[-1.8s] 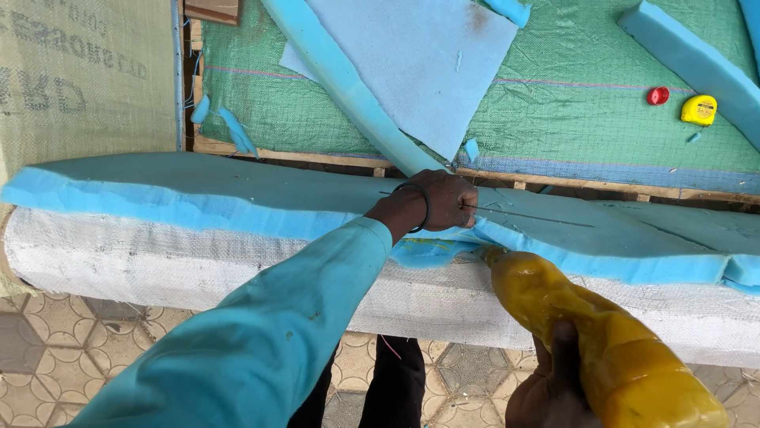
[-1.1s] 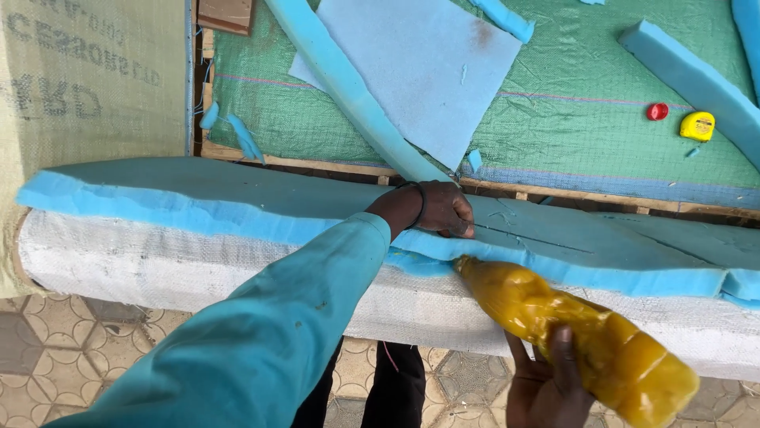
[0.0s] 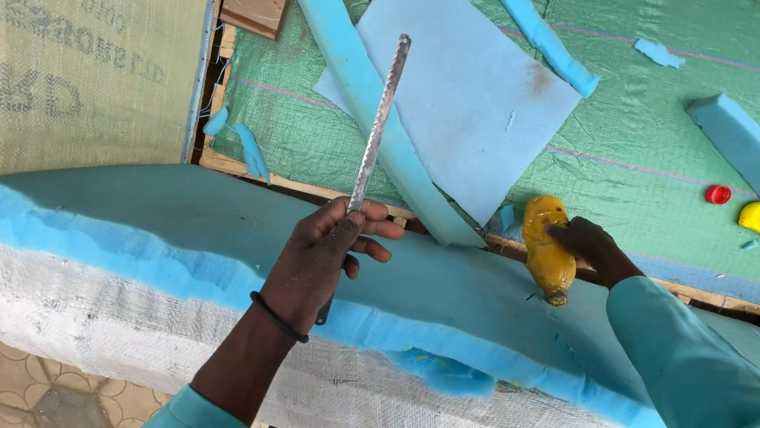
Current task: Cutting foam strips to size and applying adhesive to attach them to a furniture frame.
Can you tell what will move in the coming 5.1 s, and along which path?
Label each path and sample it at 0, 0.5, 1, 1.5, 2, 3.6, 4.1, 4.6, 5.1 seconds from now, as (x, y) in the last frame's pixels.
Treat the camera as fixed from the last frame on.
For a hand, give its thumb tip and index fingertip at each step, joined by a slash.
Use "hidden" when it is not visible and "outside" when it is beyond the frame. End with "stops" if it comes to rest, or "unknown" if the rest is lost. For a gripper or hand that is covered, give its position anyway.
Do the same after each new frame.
hacksaw blade: (366, 172) (470, 179) (558, 217) (476, 287) (457, 292) (463, 404) (501, 371) (520, 362) (486, 350)
left hand: (356, 214)/(385, 214) (490, 226)/(513, 226) (506, 281)/(468, 245) (468, 332)/(463, 325) (462, 345)/(457, 334) (490, 343)/(506, 346) (507, 360)/(514, 352) (503, 342)/(513, 347) (513, 353)/(513, 354)
right hand: (538, 231)/(559, 235) (563, 258)/(544, 234) (579, 300)/(560, 297) (495, 356)/(495, 336) (475, 367)/(483, 336) outside outside outside outside

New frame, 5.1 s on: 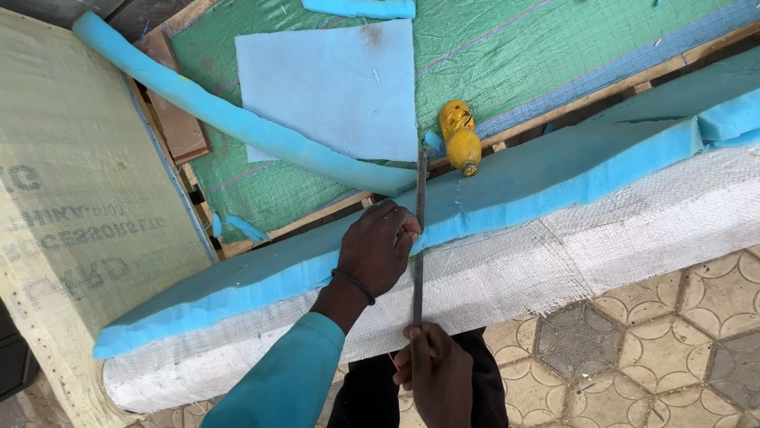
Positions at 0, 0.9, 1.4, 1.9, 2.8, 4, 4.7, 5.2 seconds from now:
hacksaw blade: (419, 250) (473, 285) (448, 291) (428, 296) (418, 252) (597, 179) (494, 146) (469, 158)
ragged blue foam offcut: hidden (344, 179) (369, 238) (294, 296) (377, 305) (124, 266) hidden hidden
thin blue foam sliver: hidden (358, 273) (358, 273) (358, 273) (372, 283) outside hidden hidden
small blue foam scrap: hidden hidden hidden hidden hidden hidden (312, 248) (273, 198)
left hand: (408, 238)/(412, 239) (350, 174)/(333, 188) (364, 203)/(360, 226) (275, 271)/(275, 269) (349, 292)/(359, 310) (68, 246)/(84, 240) (292, 254)/(294, 228) (232, 171)/(231, 198)
right hand: (413, 341)/(400, 355) (466, 383)/(453, 381) unknown

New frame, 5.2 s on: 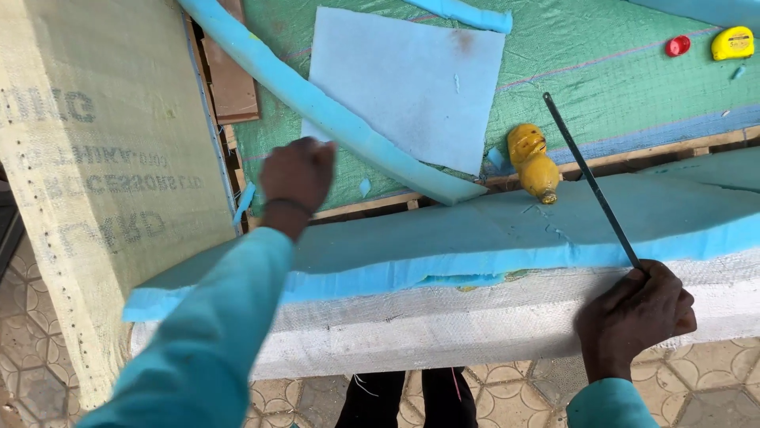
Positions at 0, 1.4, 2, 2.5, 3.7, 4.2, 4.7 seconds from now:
hacksaw blade: (596, 190) (603, 197) (544, 279) (510, 280) hidden hidden hidden
short blue foam offcut: hidden hidden hidden hidden (448, 228) (457, 242) (451, 225)
left hand: (335, 151)/(322, 177) (430, 221)/(418, 230) (510, 245)/(506, 244) (491, 243)/(487, 247) (464, 230)/(455, 225) (422, 254)/(420, 255) (419, 247)/(417, 249)
right hand: (639, 280)/(634, 267) (644, 287)/(637, 277) (548, 346)/(541, 316) (501, 344)/(499, 315) unknown

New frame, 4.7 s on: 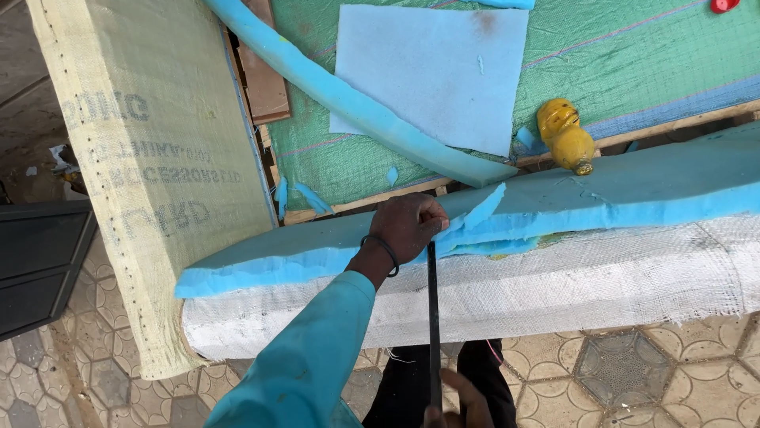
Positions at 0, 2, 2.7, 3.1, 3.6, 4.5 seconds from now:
short blue foam offcut: (481, 210) (475, 114) stops
long thin blue foam trimming: hidden (365, 252) (687, 28) (730, 44) stops
left hand: (445, 223)/(444, 225) (358, 257)/(350, 250) (480, 232)/(456, 206) (531, 184)/(501, 181) (587, 143)/(549, 152) (589, 118)/(559, 151)

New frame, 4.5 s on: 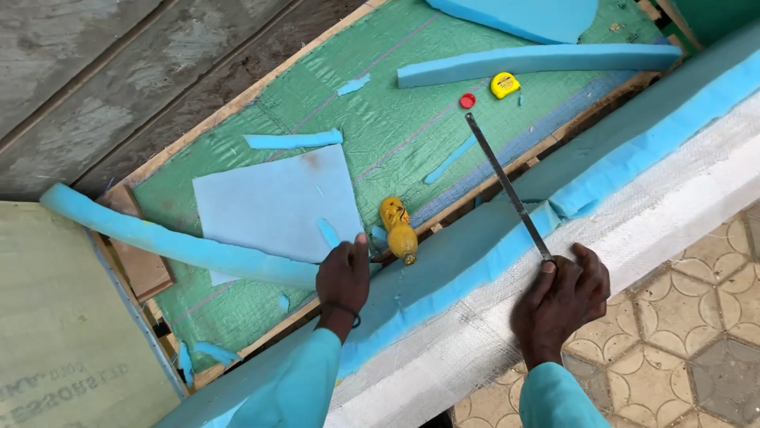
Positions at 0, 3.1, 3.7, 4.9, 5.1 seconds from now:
yellow plastic glue bottle: (399, 229) (399, 229) (398, 215) (715, 98) (759, 128)
hacksaw blade: (512, 194) hidden (504, 148) (536, 148) (536, 148)
left hand: (368, 246)/(367, 271) (562, 187)/(550, 197) (433, 213)/(390, 226) (579, 156)/(551, 162) (589, 211)/(553, 184)

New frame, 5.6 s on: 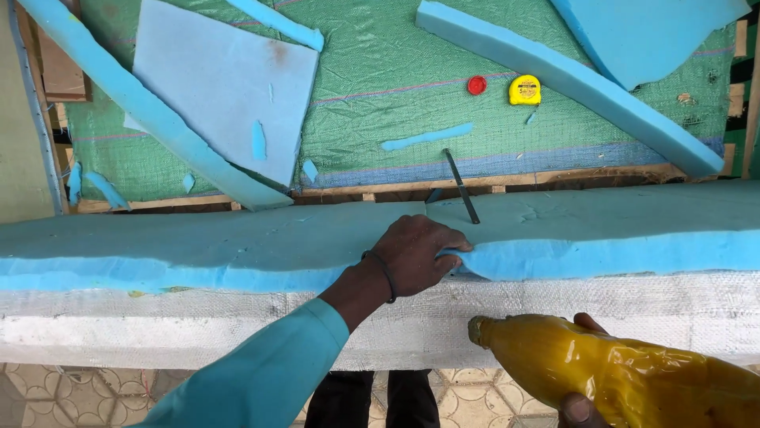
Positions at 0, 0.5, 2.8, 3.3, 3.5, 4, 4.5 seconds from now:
yellow plastic glue bottle: (617, 374) (557, 369) (576, 382) (568, 382) (565, 382) (559, 382) outside
left hand: (458, 263)/(467, 250) (462, 249)/(470, 247) (452, 248)/(473, 246) (455, 250)/(476, 245) (452, 241)/(471, 245) (463, 254)/(458, 255) (465, 256)/(450, 255)
right hand: (589, 317)/(565, 369) (514, 426)/(523, 358) (576, 369)/(595, 325) unknown

